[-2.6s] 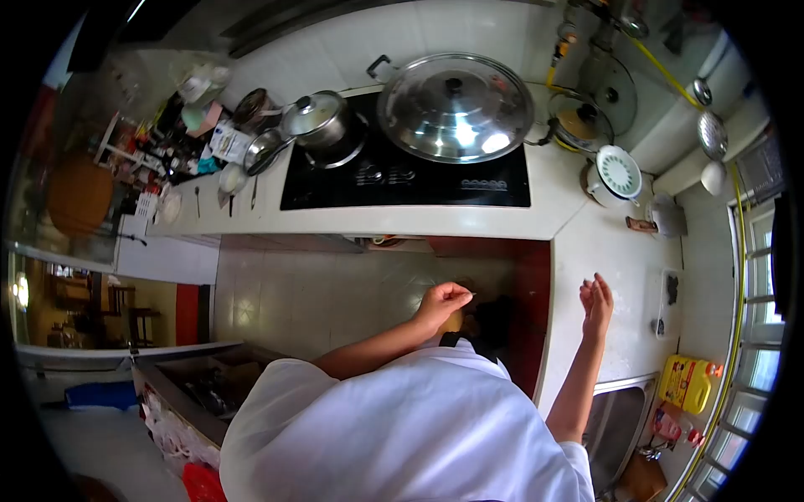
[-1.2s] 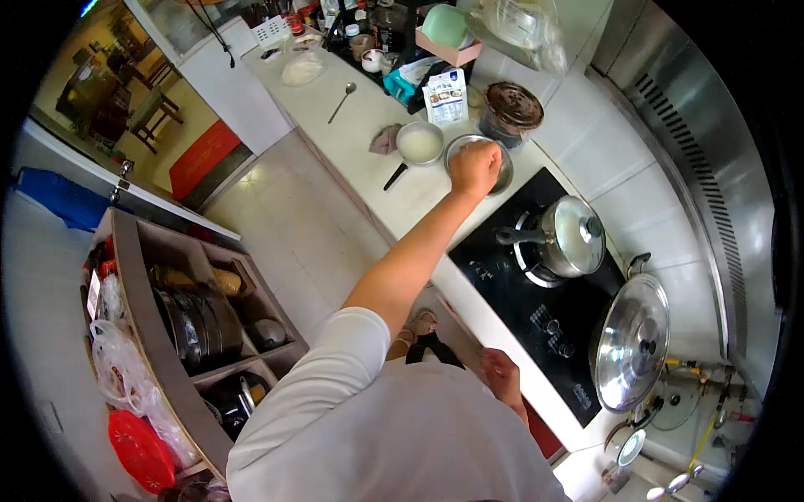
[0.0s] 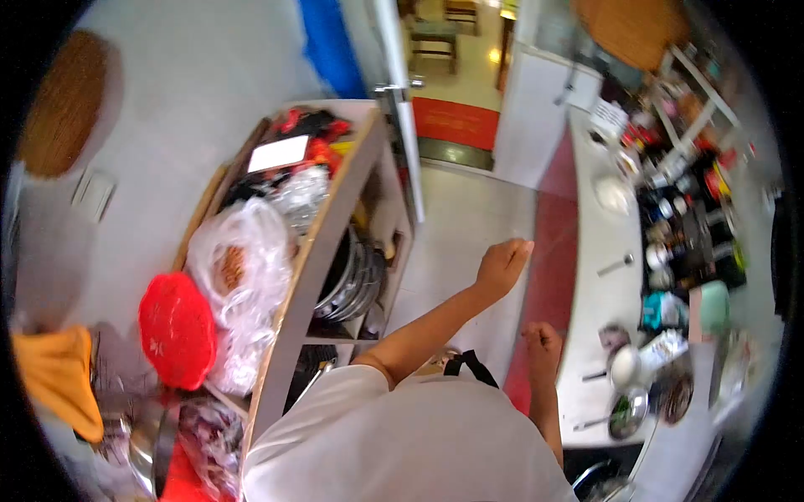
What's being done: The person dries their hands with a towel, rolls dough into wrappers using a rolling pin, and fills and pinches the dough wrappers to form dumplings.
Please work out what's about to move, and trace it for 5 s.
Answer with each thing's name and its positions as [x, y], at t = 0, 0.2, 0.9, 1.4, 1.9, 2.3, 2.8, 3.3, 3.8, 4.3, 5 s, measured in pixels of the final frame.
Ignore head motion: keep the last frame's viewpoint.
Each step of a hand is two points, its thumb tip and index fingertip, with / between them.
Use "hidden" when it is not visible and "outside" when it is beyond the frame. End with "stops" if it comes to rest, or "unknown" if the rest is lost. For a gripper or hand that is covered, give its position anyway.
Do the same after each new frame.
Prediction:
left hand: [529, 247]/[515, 262] [417, 207]/[414, 212] [68, 403]/[64, 422] unknown
right hand: [529, 325]/[526, 338] [482, 273]/[489, 294] [269, 313]/[250, 304] unknown

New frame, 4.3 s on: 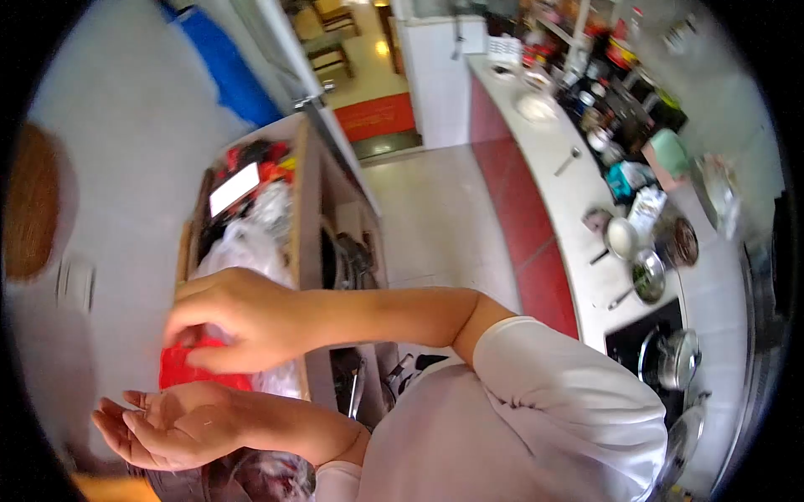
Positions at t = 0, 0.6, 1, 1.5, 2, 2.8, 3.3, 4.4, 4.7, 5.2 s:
left hand: [124, 422]/[95, 420] [459, 171]/[459, 154] [442, 183]/[437, 168] [385, 121]/[382, 118] [386, 83]/[384, 78] [355, 45]/[355, 45] [335, 31]/[338, 29] [331, 11]/[332, 11] outside outside
right hand: [202, 361]/[184, 345] [478, 216]/[469, 204] [471, 197]/[463, 191] [411, 125]/[403, 123] [397, 89]/[394, 91] [358, 44]/[357, 47] [348, 27]/[349, 29] outside outside outside

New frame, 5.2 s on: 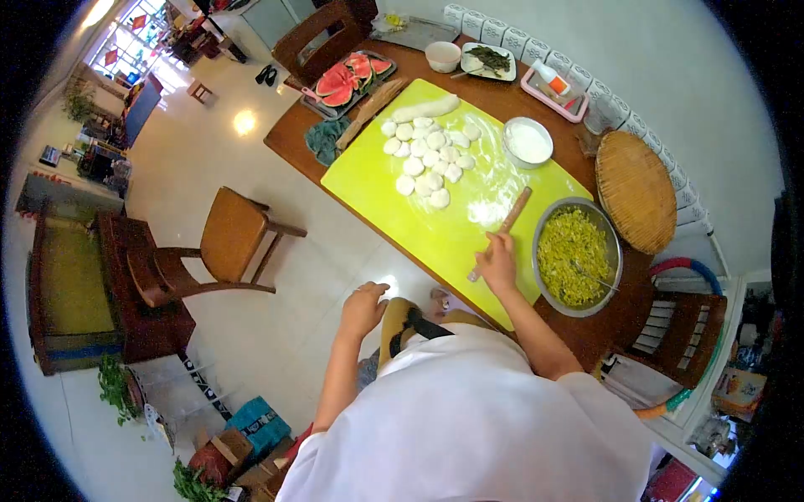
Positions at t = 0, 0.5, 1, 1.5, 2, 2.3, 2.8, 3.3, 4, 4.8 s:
wooden rolling pin: [500, 233] [501, 232] [507, 232] [497, 245] [473, 264] [471, 263] [469, 267] [477, 255] [476, 257] [488, 246]
round dough piece for a wrapper: hidden [441, 200] [441, 200] [441, 200] [441, 200] [441, 200] [441, 200] [441, 200] [461, 218] [471, 228]
left hand: [386, 303]/[386, 291] [356, 187]/[361, 179] [426, 116]/[423, 103] [432, 105]/[436, 96] [416, 101]/[423, 89] [446, 151]/[464, 143] [445, 192]/[467, 182] [421, 173]/[426, 173] [463, 212]/[471, 208] [469, 216]/[475, 216]
right hand: [480, 255]/[490, 235] [489, 237]/[511, 222] [495, 247]/[510, 237] [489, 266]/[502, 247] [481, 280]/[483, 260] [480, 275]/[478, 259] [479, 277]/[476, 263] [487, 264]/[484, 250] [482, 265]/[484, 250] [487, 221]/[515, 215]

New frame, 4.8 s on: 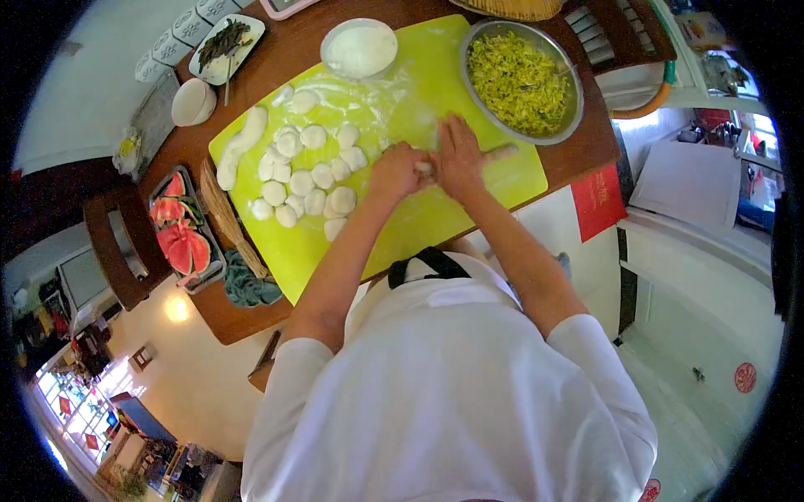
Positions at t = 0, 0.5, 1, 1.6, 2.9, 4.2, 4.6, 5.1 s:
wooden rolling pin: [459, 167] [463, 193] [465, 191] [472, 185] [453, 165] [461, 196] [453, 171] [454, 180]
round dough piece for a wrapper: [423, 169] [424, 183] [424, 183] hidden [421, 166] [427, 185] [423, 183] [416, 177]
left hand: [415, 169]/[417, 162] [433, 152]/[430, 141] [456, 129]/[452, 127] [502, 90]/[504, 88] [418, 167]/[415, 155] [418, 179]/[409, 166] [416, 177]/[407, 165] [413, 187]/[398, 174]
right hand: [432, 152]/[445, 119] [449, 196]/[461, 164] [448, 197]/[459, 167] [447, 196]/[455, 166] [430, 144]/[441, 115] [446, 192]/[460, 163] [426, 154]/[441, 125] [427, 169]/[442, 137]

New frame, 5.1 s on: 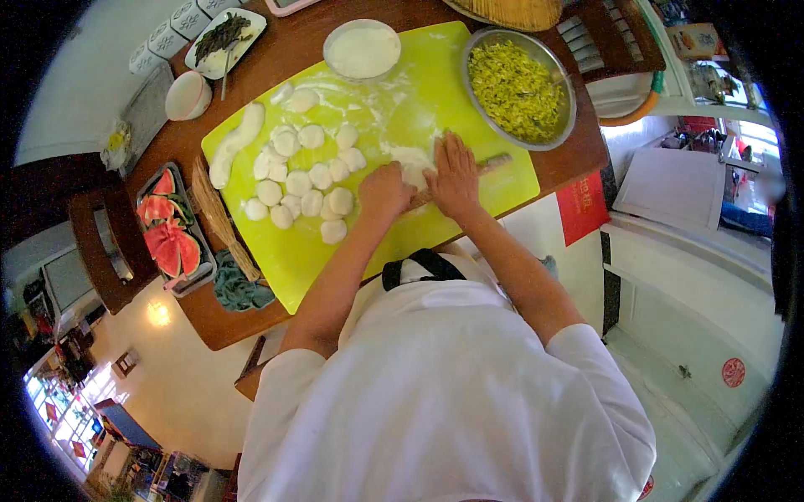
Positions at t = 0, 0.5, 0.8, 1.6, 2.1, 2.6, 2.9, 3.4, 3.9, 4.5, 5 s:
wooden rolling pin: [452, 183] [457, 200] [453, 182] [459, 200] [457, 189] [456, 193] [452, 171] [453, 173] [454, 183] [451, 181] [453, 188]
round dough piece for a wrapper: [415, 179] [410, 189] [412, 178] [423, 108] stops
round dough piece for a wrapper: [345, 137] [345, 137] [345, 137] [347, 131] [424, 181] [424, 186] [425, 181] [421, 180] [420, 178] [417, 177] [416, 184]
left hand: [412, 190]/[397, 176] [406, 199]/[390, 184] [407, 188]/[394, 173] [350, 133]/[333, 124] [423, 185]/[422, 175] [416, 176]/[416, 167] [421, 175]/[413, 167] [410, 186]/[404, 178] [407, 187]/[404, 178] [404, 185]/[398, 177] [402, 191]/[396, 184]
right hand: [426, 172]/[441, 141] [441, 204]/[451, 171] [424, 170]/[439, 139] [442, 209]/[450, 181] [437, 185]/[446, 153] [441, 185]/[454, 155] [426, 154]/[442, 126] [426, 156]/[446, 126] [429, 170]/[446, 139] [429, 164]/[443, 134] [432, 178]/[444, 146]

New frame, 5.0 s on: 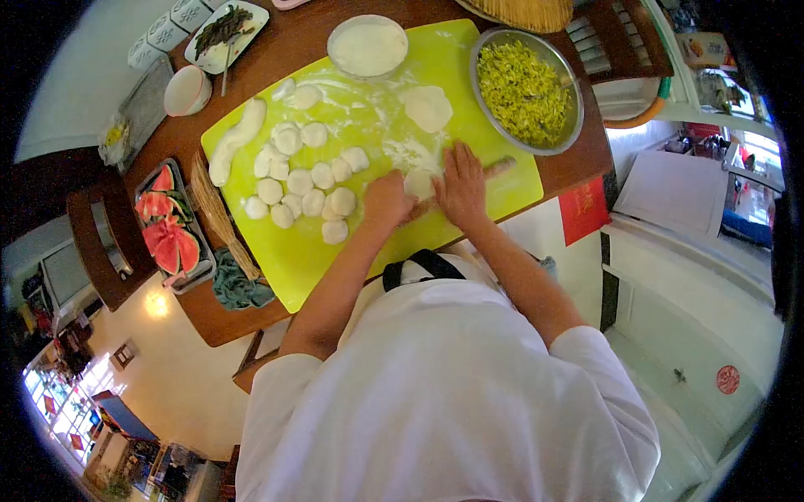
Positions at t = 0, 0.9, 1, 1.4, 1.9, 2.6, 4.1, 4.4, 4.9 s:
wooden rolling pin: [457, 191] [461, 203] [463, 210] [461, 201] [446, 195] stops
round dough piece for a wrapper: [420, 186] [422, 195] [418, 194] [425, 119] [397, 131] [396, 139] [499, 133] stops
left hand: [405, 193]/[399, 185] [415, 190]/[403, 177] [419, 196]/[409, 179] [428, 116]/[425, 109] [380, 130]/[394, 116] [382, 139]/[387, 123] [469, 115]/[490, 109] [465, 120]/[481, 113] [471, 125]/[486, 113]
right hand: [436, 179]/[449, 148] [445, 207]/[455, 176] [455, 222]/[460, 193] [444, 208]/[449, 178] [430, 207]/[431, 190] [582, 85]/[586, 91] [569, 88]/[557, 87] [580, 85]/[567, 78] [581, 91]/[569, 86]

